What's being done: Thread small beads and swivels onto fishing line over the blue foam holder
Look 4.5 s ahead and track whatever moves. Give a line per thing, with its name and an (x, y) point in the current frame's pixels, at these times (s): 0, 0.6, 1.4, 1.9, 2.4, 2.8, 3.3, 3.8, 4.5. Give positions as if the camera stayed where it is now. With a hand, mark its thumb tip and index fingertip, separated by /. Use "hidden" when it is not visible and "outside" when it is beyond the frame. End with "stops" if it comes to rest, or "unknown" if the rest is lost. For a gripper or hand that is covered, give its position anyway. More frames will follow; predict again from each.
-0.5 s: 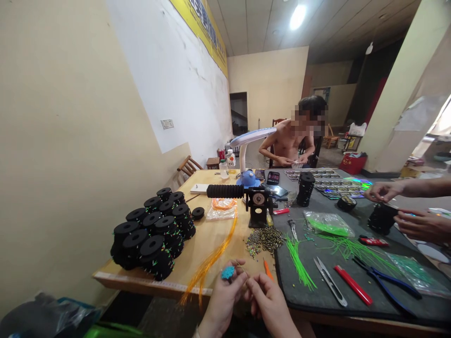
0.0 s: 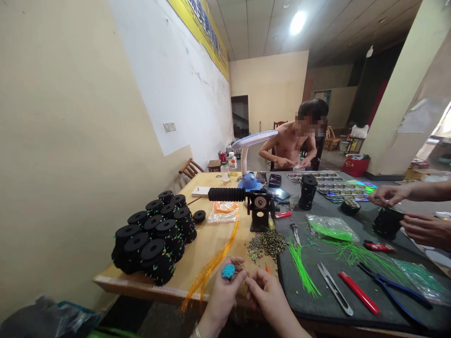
fishing line with small beads: (246, 274) (243, 268) (241, 265) (243, 267) (245, 269) (246, 268) (250, 252) (253, 255) (262, 294)
left hand: (247, 270)/(242, 262) (243, 263)/(238, 256) (242, 259)/(238, 253) (243, 259)/(238, 253) (246, 262)/(241, 255) (246, 263)/(241, 255) (253, 274)/(253, 268) (254, 267)/(255, 264) (261, 276)/(259, 280)
right hand: (242, 276)/(250, 286) (240, 275)/(245, 279) (241, 272)/(244, 272) (244, 273)/(245, 276) (247, 272)/(250, 277) (245, 270)/(247, 274) (248, 243)/(248, 244) (254, 245)/(255, 250) (331, 275)/(323, 270)

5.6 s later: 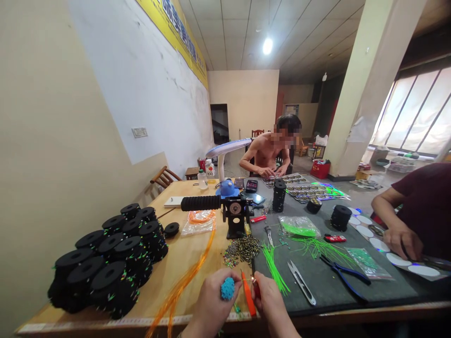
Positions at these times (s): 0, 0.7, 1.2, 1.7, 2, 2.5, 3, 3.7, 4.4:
red lighter: hidden (255, 291) (255, 290) (255, 289) (279, 288) (317, 287) stops
fishing line with small beads: (240, 284) (241, 285) (241, 286) (241, 287) (234, 298) (233, 300) (237, 283) (234, 288) (229, 292)
left hand: (238, 282)/(240, 288) (239, 283)/(241, 289) (239, 284)/(240, 288) (239, 284)/(239, 289) (235, 282)/(234, 285) (236, 282)/(234, 289) (239, 286)/(236, 293) (231, 290)/(228, 294) (230, 308)/(229, 306)

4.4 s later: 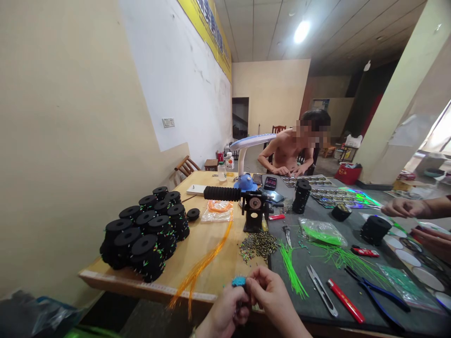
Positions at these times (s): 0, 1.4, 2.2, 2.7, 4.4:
fishing line with small beads: (247, 284) (249, 285) (251, 285) (239, 285) (240, 252)
left hand: (248, 298)/(247, 296) (248, 277)/(243, 290) (250, 281)/(248, 288) (238, 260)/(239, 269) unknown
right hand: (244, 278)/(250, 286) (251, 285)/(252, 279) (255, 281)/(251, 276) (239, 286)/(243, 300) (242, 258)/(243, 271)

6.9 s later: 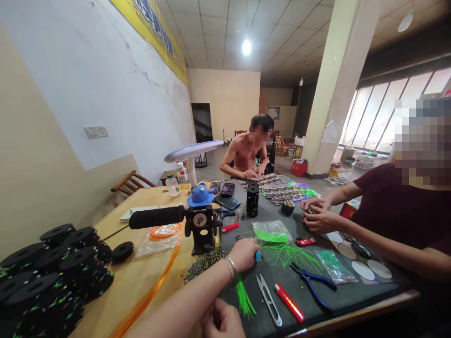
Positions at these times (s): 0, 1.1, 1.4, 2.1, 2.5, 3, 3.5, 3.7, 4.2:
fishing line with small beads: hidden (186, 336) outside (184, 333) (184, 326) (181, 327) (182, 332) outside outside
left hand: (252, 257)/(261, 258) (180, 323)/(182, 325) (175, 330)/(177, 333) (181, 330)/(182, 330) (177, 321)/(176, 329) (176, 329)/(182, 321) (176, 337)/outside stops
right hand: (197, 314)/(206, 322) (185, 331)/outside (179, 336)/outside (182, 331)/outside (187, 323)/(191, 321) (180, 320)/(190, 329) (184, 317)/(192, 328) (176, 336)/outside outside

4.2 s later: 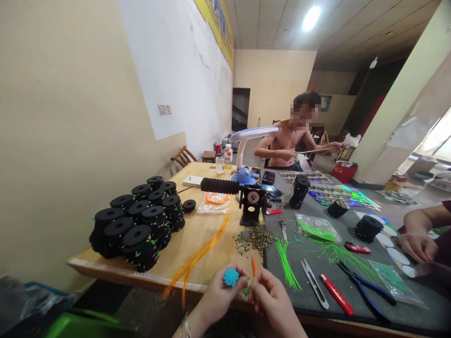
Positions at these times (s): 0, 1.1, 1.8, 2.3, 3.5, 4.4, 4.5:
fishing line with small beads: (249, 283) (248, 281) (253, 277) (251, 274) (255, 278) (249, 271) (249, 271)
left hand: (248, 278)/(244, 280) (244, 271)/(241, 274) (252, 281)/(258, 276) (249, 275)/(247, 267) (252, 275)/(252, 280) (249, 267)/(245, 272) (249, 268)/(245, 273)
right hand: (247, 279)/(254, 290) (249, 278)/(254, 288) (255, 271)/(257, 283) (252, 274)/(253, 282) (255, 274)/(257, 287) (250, 270)/(252, 276) (249, 269)/(252, 279)

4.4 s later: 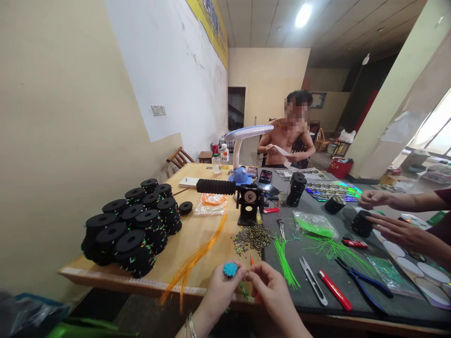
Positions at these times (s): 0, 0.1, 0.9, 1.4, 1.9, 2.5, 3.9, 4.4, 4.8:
orange needle tool: (252, 263) (252, 263) (252, 263) (252, 263) (263, 283) (252, 276) (255, 279) (257, 281) (257, 275)
fishing line with small beads: (247, 272) (247, 272) (251, 276) (245, 274) (239, 281) (243, 281) (247, 277) (248, 279) (249, 275)
left hand: (247, 268)/(243, 273) (247, 269)/(244, 274) (251, 272)/(247, 279) (242, 267)/(239, 273) (239, 263)/(236, 271) (242, 265)/(239, 273) (247, 277)/(247, 280) (251, 272)/(243, 276) (242, 279)/(247, 279)
right hand: (248, 271)/(250, 277) (247, 270)/(251, 280) (247, 272)/(255, 282) (258, 269)/(261, 273) (256, 265)/(263, 272) (251, 276)/(246, 275) (257, 283)/(249, 283) (257, 282)/(248, 279) (262, 282)/(250, 278)

